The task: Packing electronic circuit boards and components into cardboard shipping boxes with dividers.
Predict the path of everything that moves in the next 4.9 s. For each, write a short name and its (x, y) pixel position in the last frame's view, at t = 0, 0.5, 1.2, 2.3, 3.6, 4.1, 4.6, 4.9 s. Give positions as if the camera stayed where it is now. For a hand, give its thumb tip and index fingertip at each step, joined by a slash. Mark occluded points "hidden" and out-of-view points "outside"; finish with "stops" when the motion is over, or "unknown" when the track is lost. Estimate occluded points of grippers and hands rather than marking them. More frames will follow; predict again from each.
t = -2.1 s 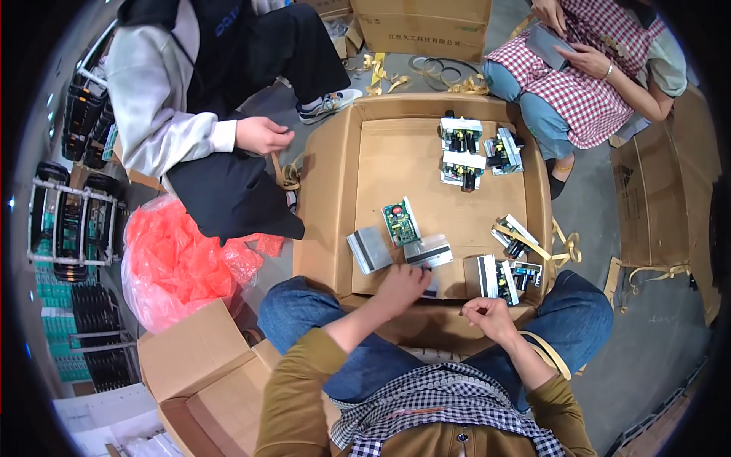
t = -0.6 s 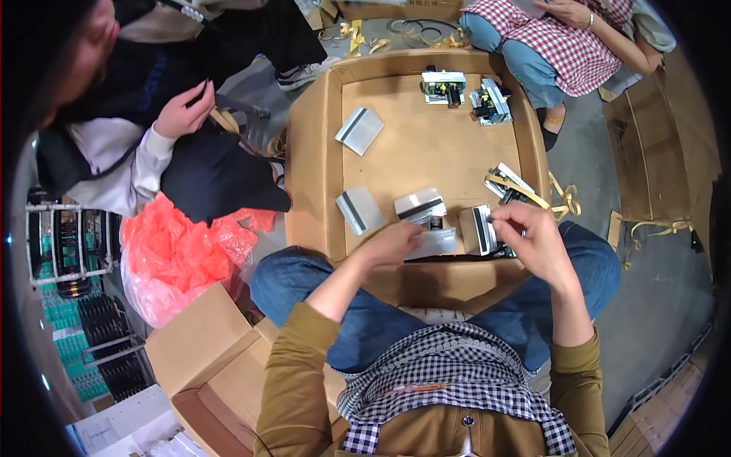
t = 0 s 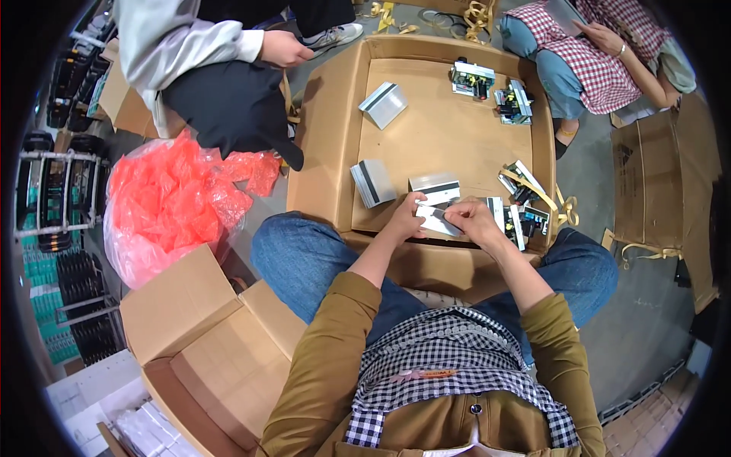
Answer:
black foam tape with yellow backing: (445, 216) (436, 214) (435, 220) (450, 230) (461, 228) stops
left hand: (427, 218)/(427, 208) (432, 219)/(431, 217) (434, 223)/(433, 222) (431, 220)/(428, 218) (414, 211)/(417, 201) (414, 215)/(418, 201) (420, 214)/(419, 201) (419, 206)/(418, 200)
right hand: (451, 214)/(450, 215) (440, 216)/(437, 217) (439, 221)/(438, 222) (475, 173)/(476, 173) (466, 228)/(469, 233) stops

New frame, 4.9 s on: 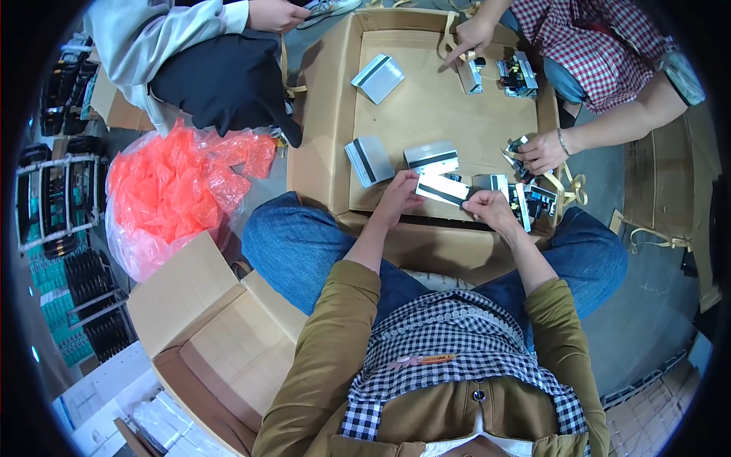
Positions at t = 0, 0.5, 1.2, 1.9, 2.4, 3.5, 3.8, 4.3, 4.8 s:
left hand: (418, 184)/(418, 178) (415, 192)/(418, 178) (419, 190)/(418, 179) (419, 190)/(417, 179) (418, 190)/(416, 180) (417, 191)/(416, 180) (421, 189)/(417, 179) (451, 204)/(417, 176) (454, 206)/(414, 174)

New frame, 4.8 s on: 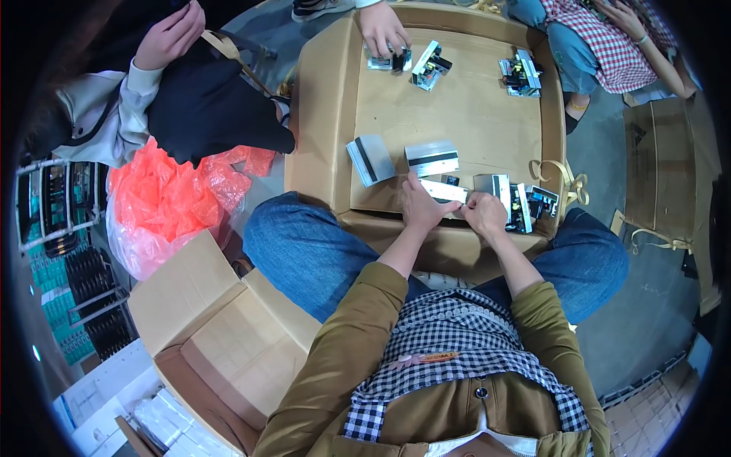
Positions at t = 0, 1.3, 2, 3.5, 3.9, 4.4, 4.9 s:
circuit board with silver heat sink: (443, 194) (439, 190) (429, 156) (406, 84) stops
circuit board with silver heat sink: (493, 189) (493, 189) (493, 189) (493, 189) (493, 189) (484, 190) (487, 92)
black foam tape with yellow backing: (463, 206) (470, 193) (501, 184) (493, 229) (580, 214) (617, 169) (608, 161)
left hand: (456, 205)/(415, 173) (432, 194)/(421, 181) (402, 158)/(401, 149) (486, 221)/(486, 221) (487, 177)/(473, 156) (498, 207)/(470, 178) (476, 102)/(468, 87)
right hand: (463, 207)/(473, 209) (457, 197)/(468, 195) (500, 190)/(499, 185) (509, 238)/(505, 230) (592, 227)/(587, 231) (622, 182)/(618, 191) (615, 176)/(610, 184)

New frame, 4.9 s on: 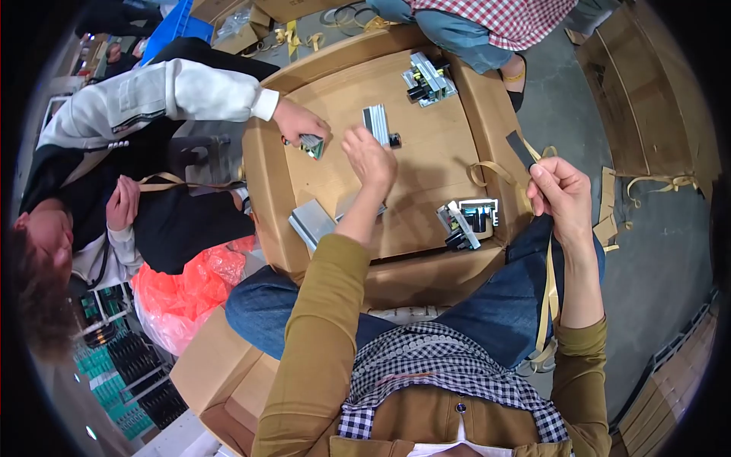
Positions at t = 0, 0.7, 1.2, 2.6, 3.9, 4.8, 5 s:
circuit board with silver heat sink: (379, 126) (233, 104) (233, 104) (233, 104) (233, 104) (233, 104) hidden
circuit board with silver heat sink: (458, 225) (448, 230) (421, 236) (356, 253) (351, 253) (357, 248) (359, 238)
black foam tape with yellow backing: (522, 150) (488, 138) (488, 142) (383, 248) (381, 247) (382, 247) (382, 238)
left hand: (380, 136)/(363, 128) (430, 198)/(433, 206) (398, 237)/(404, 215) (373, 260)/(366, 226) (370, 262)/(368, 225) (367, 248)/(367, 222) (368, 240)/(370, 217)
right hand: (536, 165)/(533, 177) (506, 153)/(503, 162) (503, 155)/(503, 166) (390, 246)/(398, 250) (388, 247)/(394, 248) (388, 245)/(395, 246) (392, 240)/(403, 241)

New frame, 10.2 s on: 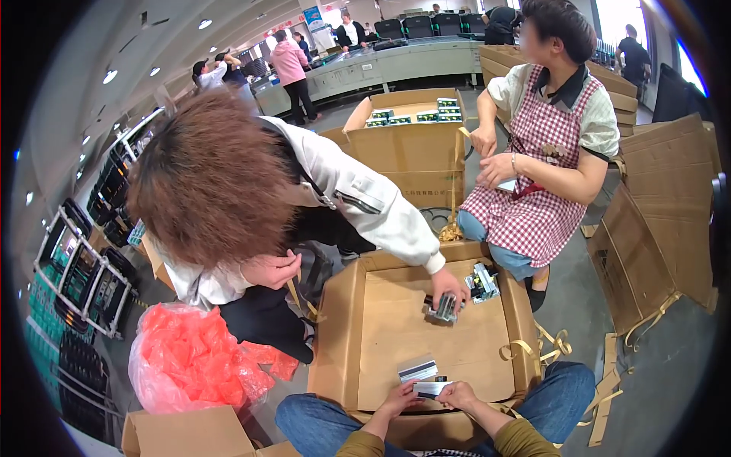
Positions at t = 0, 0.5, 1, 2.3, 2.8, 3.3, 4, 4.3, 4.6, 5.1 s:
black foam tape with yellow backing: (432, 395) (434, 394) (436, 396) (436, 400) (440, 406) (443, 401) (450, 399) stops
right hand: (437, 399)/(442, 401) (440, 397)/(446, 400) (442, 398)/(448, 400) (443, 402)/(444, 406) (449, 408)/(451, 412) (452, 403)/(456, 407) (459, 397)/(463, 401) stops

